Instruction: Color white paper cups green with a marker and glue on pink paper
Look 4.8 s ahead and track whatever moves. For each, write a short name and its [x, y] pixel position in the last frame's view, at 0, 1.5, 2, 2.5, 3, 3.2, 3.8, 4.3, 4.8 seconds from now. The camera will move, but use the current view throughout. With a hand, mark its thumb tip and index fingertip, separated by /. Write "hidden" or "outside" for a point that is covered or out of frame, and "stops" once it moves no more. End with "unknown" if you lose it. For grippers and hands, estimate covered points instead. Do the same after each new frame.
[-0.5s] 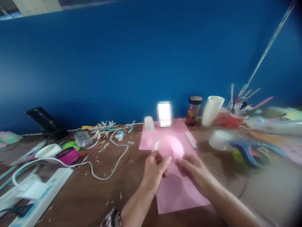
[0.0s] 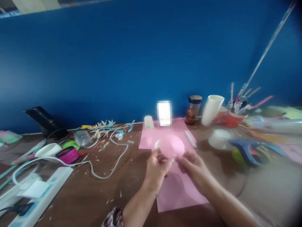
pink paper circle: [172, 147] [169, 148] [173, 149] [173, 148] [175, 149] [177, 152] [189, 167] [182, 168] [166, 174]
left hand: [174, 157]/[170, 151] [172, 157]/[166, 153] [178, 160]/[171, 152] [170, 153]/[165, 152] [171, 155]/[167, 161] [173, 157]/[168, 162] [184, 172]/[177, 174] [177, 172]/[172, 174] [160, 180]/[157, 180]
right hand: [176, 156]/[181, 160] [175, 159]/[176, 162] [176, 159]/[179, 167] [177, 157]/[180, 165] [185, 153]/[190, 161] [192, 158]/[192, 155] [223, 163]/[223, 162] [229, 160]/[218, 155] [206, 179]/[199, 172]

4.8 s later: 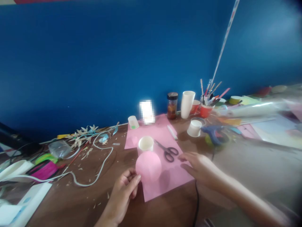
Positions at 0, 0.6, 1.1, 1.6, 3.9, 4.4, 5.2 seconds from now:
pink paper circle: [148, 167] [143, 172] [147, 165] [124, 173] hidden hidden [133, 179]
blue hot glue gun: [212, 132] [212, 132] [212, 132] [212, 132] [213, 130] [215, 130] [189, 142]
large pink paper sheet: [166, 168] [166, 168] [165, 166] [169, 155] [167, 154] stops
left hand: [142, 173]/[141, 175] [135, 178]/[135, 180] [141, 172]/[140, 173] [117, 181]/[117, 182] unknown
right hand: [182, 164]/[177, 160] [162, 159]/[161, 156] [177, 169]/[169, 160] [174, 178]/[164, 166] [210, 136]/[216, 135] [215, 133]/[220, 130] [186, 159]/[192, 164]

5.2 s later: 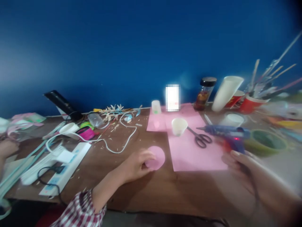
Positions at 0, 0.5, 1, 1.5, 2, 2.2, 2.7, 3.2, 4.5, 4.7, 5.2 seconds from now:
blue hot glue gun: [230, 136] [199, 145] [183, 161] [167, 165] [162, 166] [161, 166] [163, 168] [165, 167] [163, 164] stops
left hand: [152, 169]/[157, 160] [153, 161]/[155, 162] [151, 163]/[155, 158] [148, 164]/[155, 155] [147, 164]/[155, 155] [148, 164]/[155, 155] [148, 164]/[155, 154] [148, 163]/[155, 154] [146, 158]/[155, 154] stops
right hand: [222, 153]/[229, 160] [201, 158]/[197, 157] [188, 166]/[196, 191] [176, 167]/[188, 187] [170, 170]/[184, 188] [169, 171]/[182, 187] [171, 173]/[183, 187] [172, 173]/[185, 186] [171, 171]/[186, 186] stops

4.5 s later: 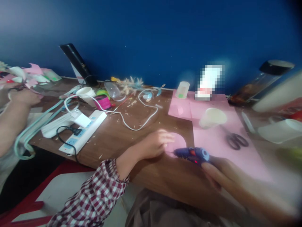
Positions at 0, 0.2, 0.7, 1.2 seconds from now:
blue hot glue gun: [194, 155] [195, 154] [195, 154] [208, 157]
right hand: [203, 165]/[218, 186] [203, 165]/[216, 184] [203, 163]/[217, 186] [220, 163]/[211, 179]

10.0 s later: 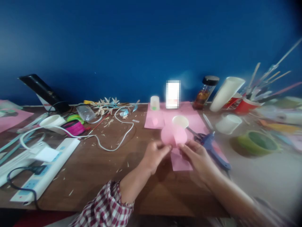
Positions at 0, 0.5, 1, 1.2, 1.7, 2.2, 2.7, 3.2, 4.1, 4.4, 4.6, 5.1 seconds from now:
left hand: [175, 145]/[173, 148] [177, 145]/[175, 147] [179, 146]/[177, 144] [180, 147]/[177, 143] [178, 146]/[176, 146] [178, 146]/[177, 145] [173, 143]/[174, 146] [174, 143]/[174, 149] [176, 145]/[175, 145] [170, 139]/[173, 143] [171, 140]/[172, 145] [171, 141]/[169, 143]
right hand: [179, 142]/[179, 146] [180, 142]/[179, 145] [180, 141]/[180, 144] [179, 142]/[179, 143] [176, 143]/[176, 144] [176, 145]/[177, 150] [175, 144]/[178, 150] [174, 144]/[177, 150] [175, 144]/[175, 148] [176, 144]/[176, 148] [176, 143]/[178, 148] [188, 137]/[181, 147]

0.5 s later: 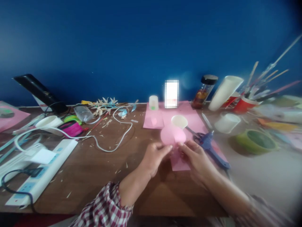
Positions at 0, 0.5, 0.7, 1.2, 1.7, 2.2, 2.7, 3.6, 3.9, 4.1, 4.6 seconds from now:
left hand: [177, 145]/[174, 147] [178, 146]/[176, 144] [179, 146]/[176, 143] [177, 145]/[176, 145] [177, 146]/[176, 144] [172, 143]/[173, 146] [173, 143]/[173, 149] [175, 145]/[174, 144] [169, 139]/[172, 143] [170, 140]/[171, 145] [170, 141]/[168, 143]
right hand: [179, 142]/[178, 145] [179, 141]/[179, 143] [178, 142]/[178, 142] [176, 143]/[175, 144] [175, 145]/[176, 150] [174, 144]/[177, 149] [173, 144]/[177, 150] [174, 144]/[174, 147] [175, 144]/[175, 148] [176, 143]/[177, 148] [187, 137]/[181, 147]

